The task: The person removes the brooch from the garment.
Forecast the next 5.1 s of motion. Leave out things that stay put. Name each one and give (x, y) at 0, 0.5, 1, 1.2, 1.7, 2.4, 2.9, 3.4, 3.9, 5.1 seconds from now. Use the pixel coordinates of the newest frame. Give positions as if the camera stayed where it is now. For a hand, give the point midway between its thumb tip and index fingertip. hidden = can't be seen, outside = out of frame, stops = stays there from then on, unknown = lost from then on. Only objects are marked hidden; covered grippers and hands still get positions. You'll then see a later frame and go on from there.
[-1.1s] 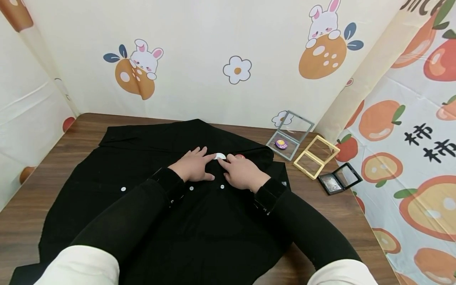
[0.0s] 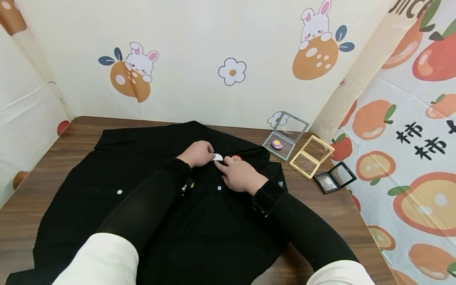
round orange brooch with white back: (217, 158) (217, 156) (208, 156) (208, 155) (211, 148) (215, 150) (217, 157) (218, 160) stops
left hand: (213, 155) (210, 156) (202, 154) (202, 153) (205, 148) (209, 155) (211, 162) stops
right hand: (217, 170) (217, 171) (217, 171) (217, 171) (219, 163) (216, 149) (218, 158) (218, 161) stops

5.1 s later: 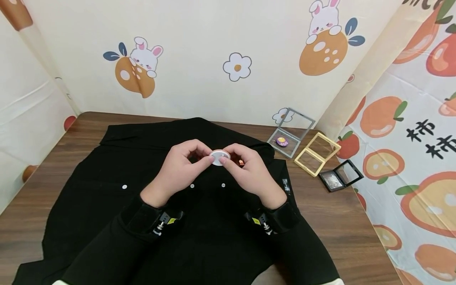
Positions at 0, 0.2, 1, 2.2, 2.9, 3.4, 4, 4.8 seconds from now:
round orange brooch with white back: (219, 158) (219, 158) (223, 164) (251, 170) (302, 151) (308, 153) (306, 157) (306, 158)
left hand: (213, 158) (213, 159) (216, 164) (204, 178) unknown
right hand: (220, 159) (222, 156) (221, 163) (248, 172) (304, 153) (314, 159) (311, 161) (311, 162)

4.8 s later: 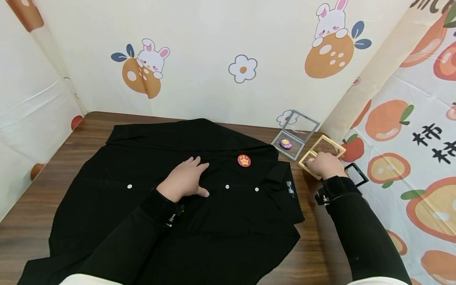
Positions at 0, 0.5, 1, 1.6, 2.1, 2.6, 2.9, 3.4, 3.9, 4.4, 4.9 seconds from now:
left hand: (208, 180) (208, 179) (220, 169) (234, 168) unknown
right hand: (315, 165) (309, 159) (282, 155) (256, 162) (246, 164) (245, 164) (246, 164) (246, 162) (248, 156) (248, 154) (253, 157)

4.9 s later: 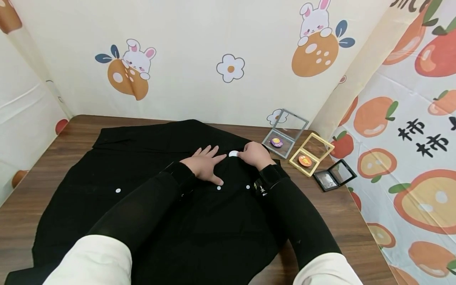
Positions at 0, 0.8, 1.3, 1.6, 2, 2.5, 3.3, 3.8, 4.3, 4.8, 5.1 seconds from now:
right hand: (243, 156) (242, 156) (242, 155) (241, 157) (238, 160) (235, 163) stops

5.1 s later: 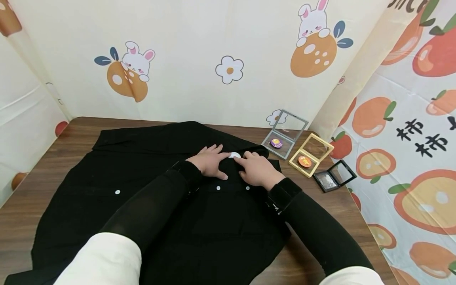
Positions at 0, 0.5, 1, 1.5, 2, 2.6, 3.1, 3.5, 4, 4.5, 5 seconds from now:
round red star brooch with white back: (234, 155) (234, 155) (235, 155) (236, 154) (233, 154) (228, 153) (226, 153) (224, 152) (225, 147) (222, 142) (218, 143)
right hand: (236, 165) (236, 167) (236, 167) (236, 167) (236, 167) (237, 168) (237, 169) (237, 169) (234, 166) (230, 150) (223, 148)

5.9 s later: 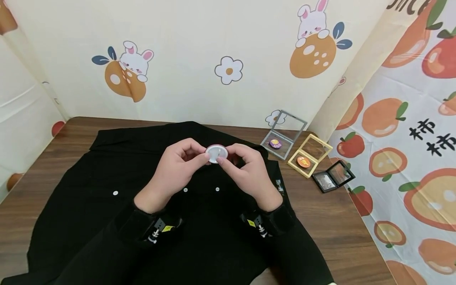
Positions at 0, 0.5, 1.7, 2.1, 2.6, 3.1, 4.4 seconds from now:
round red star brooch with white back: (217, 154) (217, 157) (216, 156) (215, 157) (217, 160) (224, 168) (243, 174)
left hand: (208, 155) (209, 159) (208, 158) (207, 158) (209, 161) (216, 166) (203, 182)
right hand: (219, 158) (219, 160) (217, 159) (216, 161) (222, 158) (221, 164) (240, 178)

